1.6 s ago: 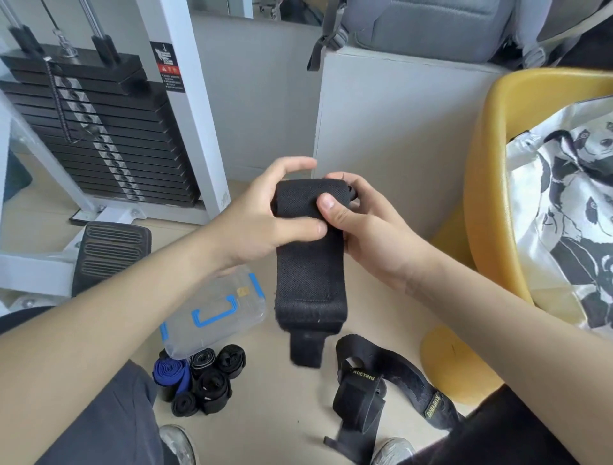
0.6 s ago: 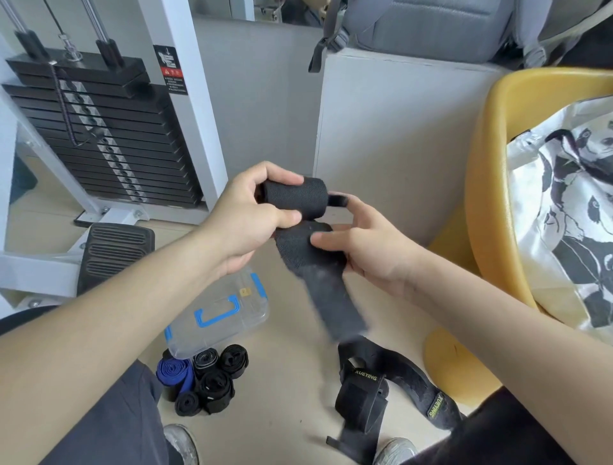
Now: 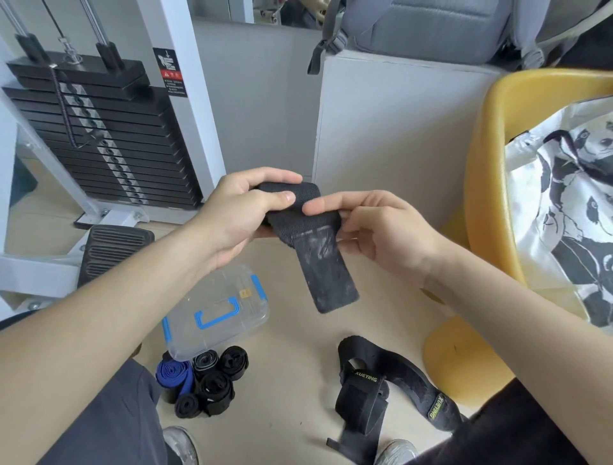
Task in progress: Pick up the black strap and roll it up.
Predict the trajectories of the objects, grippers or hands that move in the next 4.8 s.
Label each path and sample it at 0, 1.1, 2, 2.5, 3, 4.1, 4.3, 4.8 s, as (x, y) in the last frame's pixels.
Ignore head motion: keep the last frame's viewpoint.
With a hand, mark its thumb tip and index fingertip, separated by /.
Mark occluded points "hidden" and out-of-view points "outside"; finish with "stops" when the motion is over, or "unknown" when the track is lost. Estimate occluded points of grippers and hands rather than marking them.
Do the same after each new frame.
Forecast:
black wrist wrap with white logo: (306, 230) (322, 196) (314, 221) (325, 243) (323, 229) (248, 369) (244, 382) (247, 382)
left hand: (291, 198)/(302, 182) (288, 177)/(304, 192) (328, 213)/(317, 199) (334, 250)/(331, 178) (327, 267)/(321, 213) (200, 361)/(202, 356) (200, 356)/(203, 354) (239, 343)/(243, 339)
right hand: (347, 230)/(307, 218) (312, 201)/(312, 199) (307, 246)/(327, 226) (311, 217)/(298, 254) (301, 249)/(321, 210) (247, 385)/(253, 353) (247, 392)/(254, 373) (323, 373)/(328, 363)

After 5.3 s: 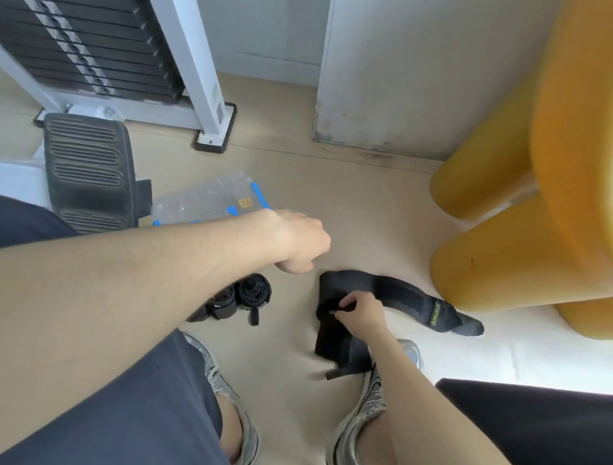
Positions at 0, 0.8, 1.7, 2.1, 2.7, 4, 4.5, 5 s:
black strap with yellow lettering: (340, 340) (320, 310) (276, 312) (280, 299) (327, 226) (340, 135) (332, 168) (347, 148)
black strap with yellow lettering: (397, 293) (397, 293) (397, 293) (380, 274) (351, 157) (379, 136) (448, 124) (380, 141)
left hand: (305, 255)/(303, 252) (294, 249)/(307, 267) (297, 283)/(298, 279) (301, 260)/(296, 257) (296, 108)/(303, 122) (327, 71)/(341, 80) (321, 44)/(355, 14) (360, 100)/(373, 87)
right hand: (337, 314)/(341, 307) (322, 255)/(313, 266) (327, 284)/(324, 296) (352, 261)/(356, 258) (364, 127)/(352, 140) (435, 52)/outside (391, 49)/(378, 74) (375, 38)/(373, 109)

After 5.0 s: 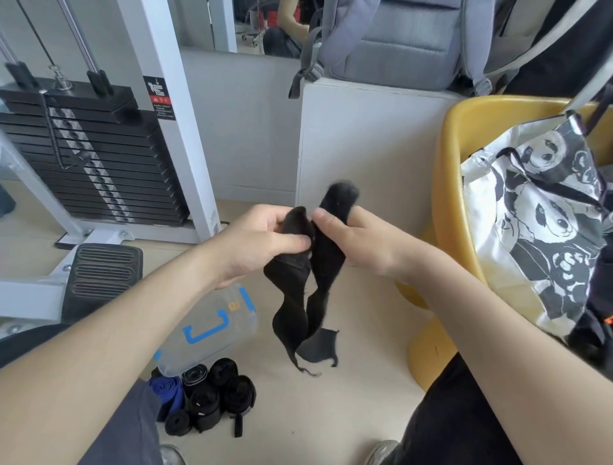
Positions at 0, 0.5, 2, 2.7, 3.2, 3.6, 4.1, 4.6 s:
black strap with yellow lettering: (289, 283) (271, 253) (298, 249) (298, 233) (299, 240) (301, 238) (305, 235) (310, 238)
black strap with yellow lettering: (326, 264) (348, 308) (333, 321) (330, 311) (276, 321) (297, 321) (307, 304) (297, 314)
left hand: (308, 243)/(316, 233) (272, 175)/(284, 186) (295, 228)/(293, 213) (297, 223)/(308, 215) (301, 221)/(304, 221) (302, 219)/(304, 218) (304, 216)/(303, 212) (291, 213)/(298, 200)
right hand: (311, 214)/(318, 245) (324, 277)/(303, 279) (336, 256)/(342, 264) (317, 253)/(319, 261) (326, 244)/(329, 246) (336, 235)/(325, 243) (329, 215)/(316, 236) (308, 234)/(312, 237)

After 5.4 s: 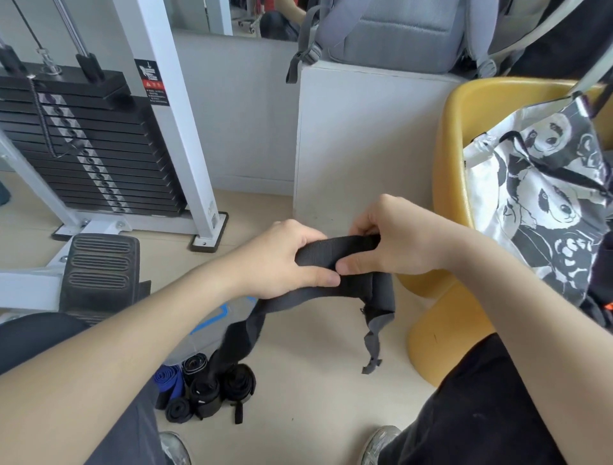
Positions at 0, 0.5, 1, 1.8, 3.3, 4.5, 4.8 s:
black strap with yellow lettering: (278, 299) (322, 316) (308, 324) (313, 343) (314, 338) (318, 331) (316, 342)
black strap with yellow lettering: (378, 297) (373, 282) (373, 308) (397, 307) (323, 258) (327, 231) (304, 252)
left hand: (340, 281)/(324, 272) (349, 295)/(329, 293) (348, 289)/(330, 297) (342, 295)/(313, 304) (299, 264)/(322, 263) (317, 215)/(295, 197) (311, 205)/(310, 190)
right hand: (338, 269)/(357, 260) (336, 238)/(341, 233) (338, 293)/(348, 275) (337, 268)/(353, 250) (315, 274)/(325, 219) (336, 218)/(336, 214) (326, 224)/(344, 196)

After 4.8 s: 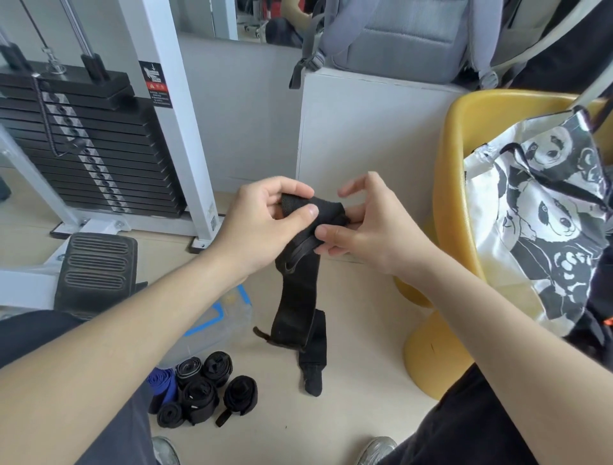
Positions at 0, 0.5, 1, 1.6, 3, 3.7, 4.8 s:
black strap with yellow lettering: (311, 350) (310, 343) (309, 347) (310, 350) (304, 336) (309, 337) (290, 358)
black strap with yellow lettering: (302, 259) (313, 244) (304, 244) (298, 251) (296, 239) (307, 243) (299, 243)
left hand: (310, 212)/(309, 196) (308, 207)/(321, 195) (305, 192)/(318, 206) (306, 218)/(312, 201) (287, 182)/(286, 210) (297, 193)/(309, 221) (301, 211)/(292, 196)
right hand: (324, 231)/(343, 203) (327, 201)/(328, 207) (330, 204)/(327, 198) (320, 219)/(322, 205) (309, 202)/(311, 198) (318, 214)/(327, 206) (312, 202)/(312, 211)

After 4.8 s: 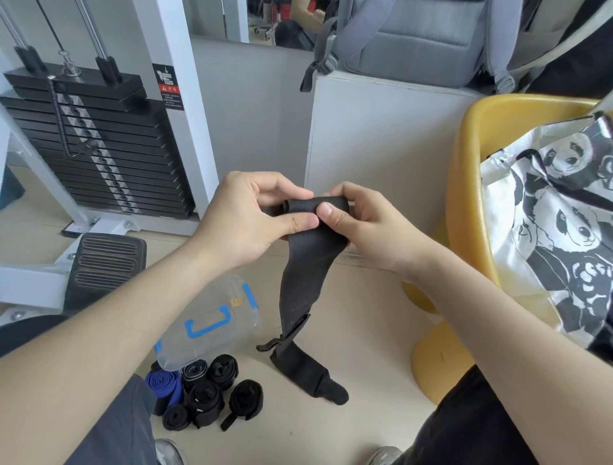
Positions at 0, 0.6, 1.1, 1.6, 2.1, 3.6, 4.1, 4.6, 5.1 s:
black strap with yellow lettering: (300, 367) (299, 370) (325, 361) (282, 368) (298, 354) (264, 360) (314, 347) (312, 332) (297, 311)
black strap with yellow lettering: (310, 249) (305, 251) (310, 239) (295, 239) (296, 228) (296, 248) (311, 251) (316, 234) (308, 221)
left hand: (314, 218)/(305, 202) (307, 227)/(310, 210) (312, 187)/(300, 208) (292, 180)/(292, 214) (294, 208)/(300, 190) (308, 231)/(297, 203) (308, 218)/(317, 222) (309, 198)/(325, 213) (305, 221)/(305, 203)
right hand: (325, 208)/(324, 217) (318, 216)/(314, 215) (328, 191)/(324, 213) (307, 205)/(324, 218) (315, 194)/(303, 186) (312, 226)/(320, 243) (319, 226)/(315, 215) (314, 211)/(314, 215) (320, 208)/(319, 222)

